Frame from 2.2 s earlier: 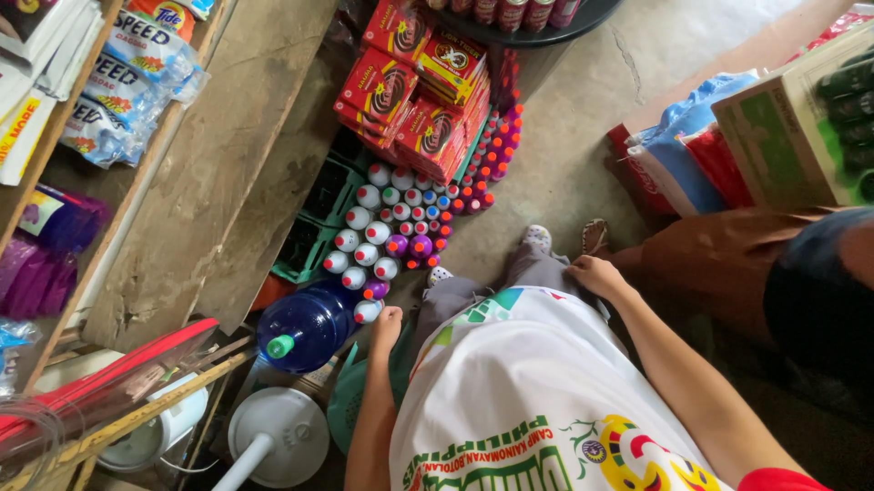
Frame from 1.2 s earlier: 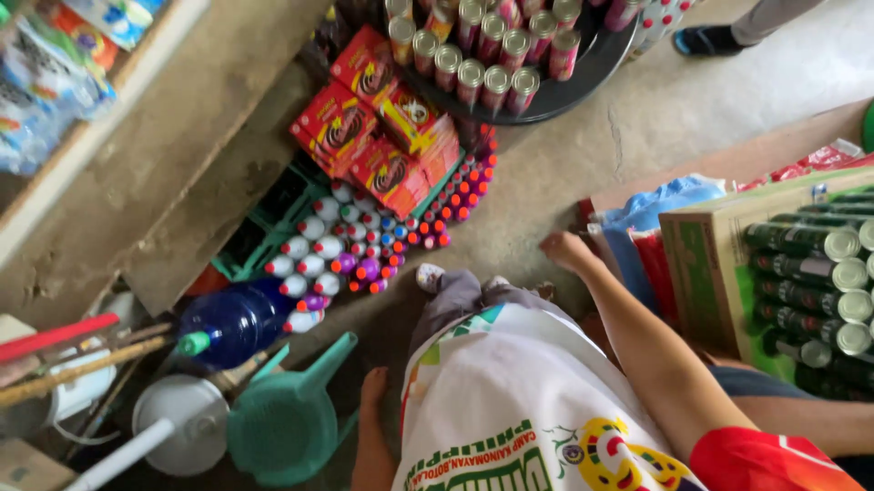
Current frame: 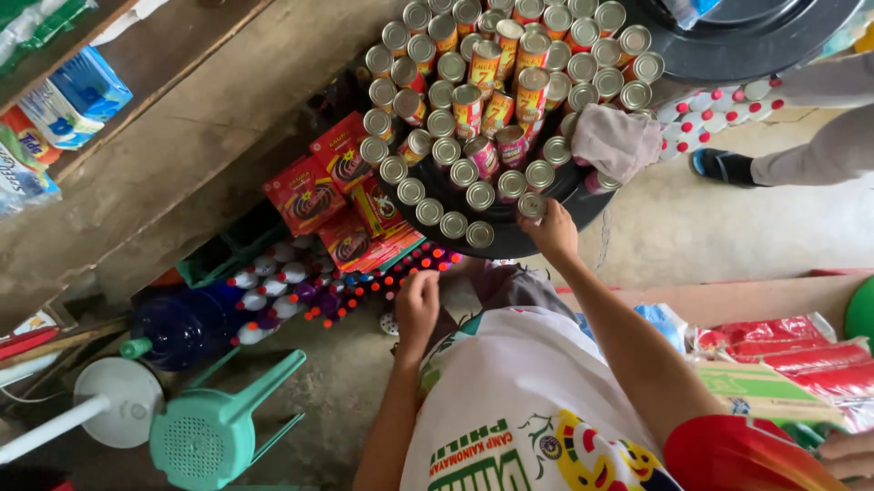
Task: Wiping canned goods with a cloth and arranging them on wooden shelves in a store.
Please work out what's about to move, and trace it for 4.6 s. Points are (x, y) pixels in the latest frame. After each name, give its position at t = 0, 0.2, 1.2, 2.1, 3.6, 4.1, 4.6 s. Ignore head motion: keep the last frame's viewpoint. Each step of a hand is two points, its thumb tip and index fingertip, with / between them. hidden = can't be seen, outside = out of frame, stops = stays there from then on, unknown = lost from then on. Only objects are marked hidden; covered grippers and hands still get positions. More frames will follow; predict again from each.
pink Bongga can: (531, 210) (491, 242) (497, 213) (484, 180) (486, 202) (477, 186) (475, 186)
pale gray-lilac cloth: (615, 142) (615, 142) (587, 176) (512, 205) (511, 200) (494, 235) (499, 241)
left hand: (432, 276)/(432, 274) (495, 263)/(474, 235) (494, 219)/(488, 184) (459, 201)/(487, 177) (460, 197)/(491, 179) (509, 230)/(486, 188) (477, 213)/(480, 188)
right hand: (521, 219)/(542, 201) (501, 244)/(506, 220) (645, 178)/(592, 140) (501, 236)/(533, 161) (490, 223)/(502, 173) (478, 260)/(484, 219) (492, 253)/(512, 197)

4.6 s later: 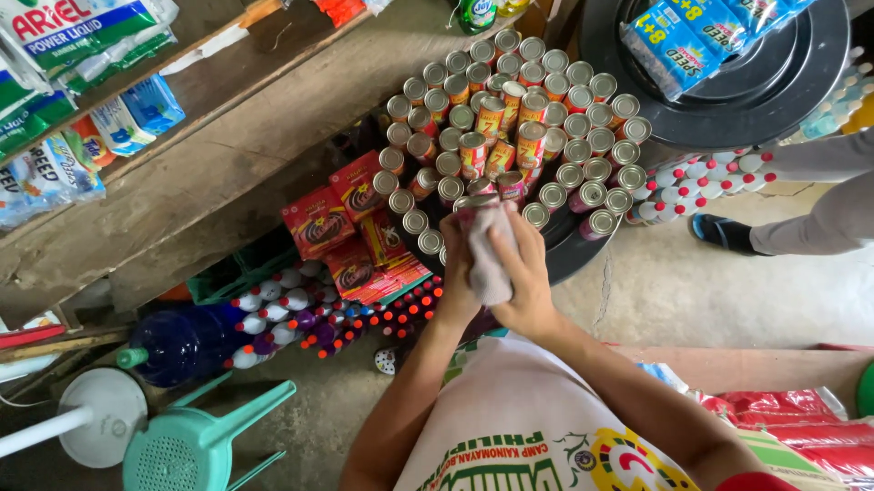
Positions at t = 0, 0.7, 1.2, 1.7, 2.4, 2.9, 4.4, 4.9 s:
pink Bongga can: (474, 218) (499, 226) (500, 221) (504, 239) (508, 252) (504, 253) (506, 224) (497, 226)
pale gray-lilac cloth: (490, 255) (515, 248) (510, 265) (531, 246) (537, 257) (538, 242) (541, 256) (528, 245)
left hand: (472, 230)/(476, 211) (479, 225)/(506, 209) (512, 253)/(514, 222) (518, 257)/(509, 228) (512, 265)/(506, 227) (512, 267)/(498, 222) (512, 240)/(496, 201) (495, 230)/(495, 210)
right hand: (484, 266)/(502, 215) (496, 262)/(530, 210) (503, 279)/(515, 235) (519, 262)/(540, 208) (525, 268)/(517, 231) (530, 234)/(518, 207) (544, 230)/(532, 223) (518, 252)/(537, 190)

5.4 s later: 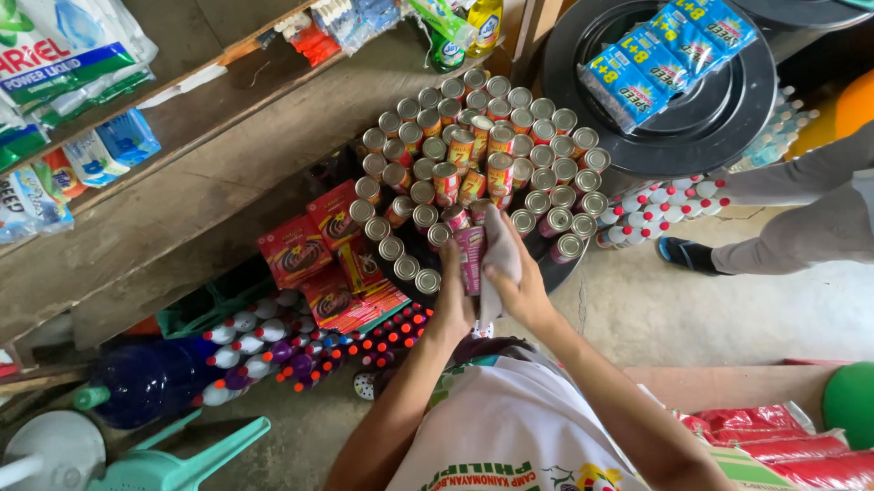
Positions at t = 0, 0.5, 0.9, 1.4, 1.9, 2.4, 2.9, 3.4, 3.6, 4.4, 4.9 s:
pink Bongga can: (470, 258) (468, 261) (471, 259) (473, 252) (473, 253) (466, 273) (460, 291) (441, 292) (430, 299) (280, 346) (191, 377)
pale gray-lilac cloth: (498, 259) (498, 256) (499, 252) (498, 259) (495, 287) (470, 280) (505, 290) (504, 284) (496, 287) (436, 315) (436, 315)
left hand: (446, 244)/(475, 234) (446, 244)/(482, 235) (454, 245)/(480, 237) (475, 257)/(488, 242) (477, 272)/(464, 235) (471, 296)/(460, 258) (471, 311)/(449, 275) (454, 304)/(438, 281) (431, 304)/(424, 281) (265, 378)/(287, 330) (165, 418)/(193, 359)
right hand: (488, 265)/(495, 223) (486, 264)/(501, 210) (484, 274)/(496, 218) (483, 282)/(487, 232) (497, 254)/(486, 246) (471, 276)/(466, 235) (491, 264)/(498, 255) (501, 274)/(519, 247) (494, 270)/(508, 269) (271, 332)/(262, 313) (173, 359)/(177, 338)

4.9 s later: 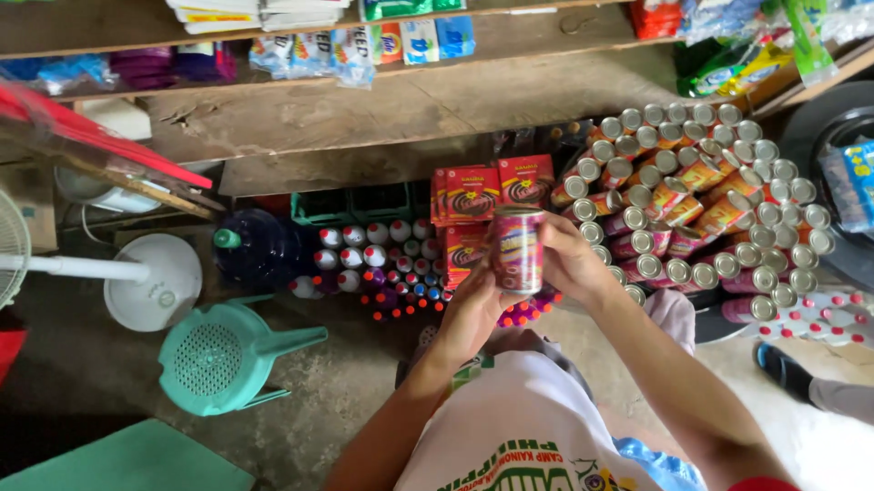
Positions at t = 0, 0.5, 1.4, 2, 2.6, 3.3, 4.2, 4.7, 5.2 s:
pink Bongga can: (519, 250) (525, 234) (489, 133) outside hidden hidden hidden hidden hidden
left hand: (491, 272)/(505, 236) (496, 261)/(516, 238) (461, 187)/(478, 151) outside outside outside outside outside outside
right hand: (546, 227)/(505, 212) (554, 214)/(512, 189) (498, 176)/(478, 118) outside unknown

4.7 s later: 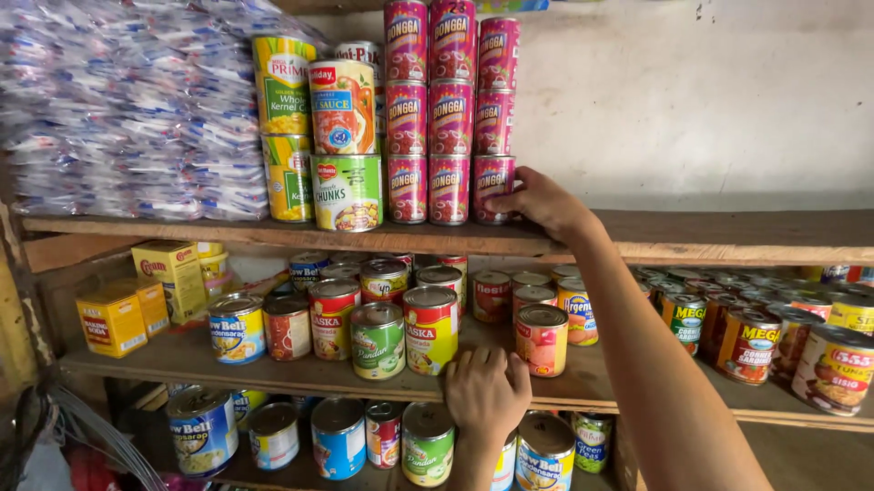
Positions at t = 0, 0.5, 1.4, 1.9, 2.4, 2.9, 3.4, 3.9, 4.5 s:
left hand: (513, 355)/(500, 369) (518, 356)/(505, 371) (545, 357)/(530, 373) unknown
right hand: (487, 203)/(487, 189) (493, 205)/(494, 187) outside outside outside outside outside outside outside

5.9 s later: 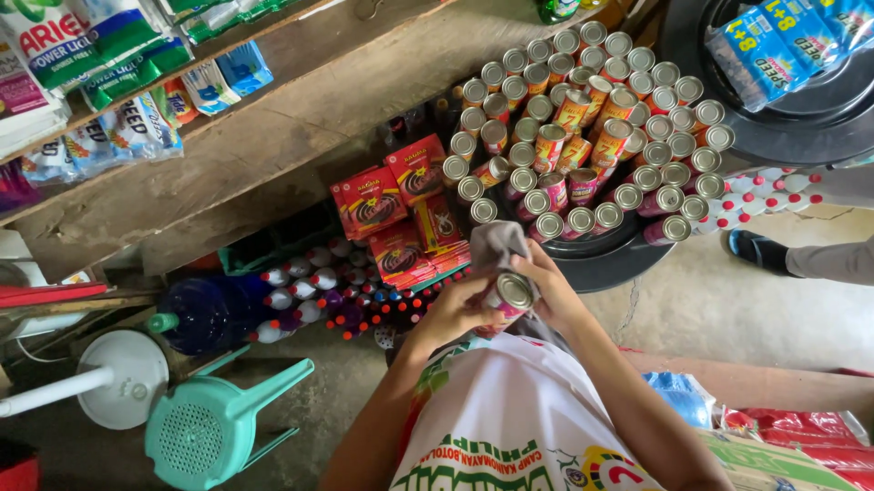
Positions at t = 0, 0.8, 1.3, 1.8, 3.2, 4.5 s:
pale gray-lilac cloth: (498, 247) (470, 265) (465, 262) (496, 235) (532, 211) (534, 211)
pink Bongga can: (505, 300) (474, 247) (454, 214) (488, 195) (501, 235) (502, 221)
left hand: (503, 317)/(509, 287) (449, 242)/(478, 229) (444, 226)/(475, 211) (482, 206)/(513, 197) (491, 210)/(504, 201) (489, 214)/(518, 204)
right hand: (513, 256)/(499, 246) (469, 302)/(457, 258) (472, 284)/(455, 232) (495, 257)/(510, 205) (508, 245)/(521, 196) (514, 247)/(543, 190)

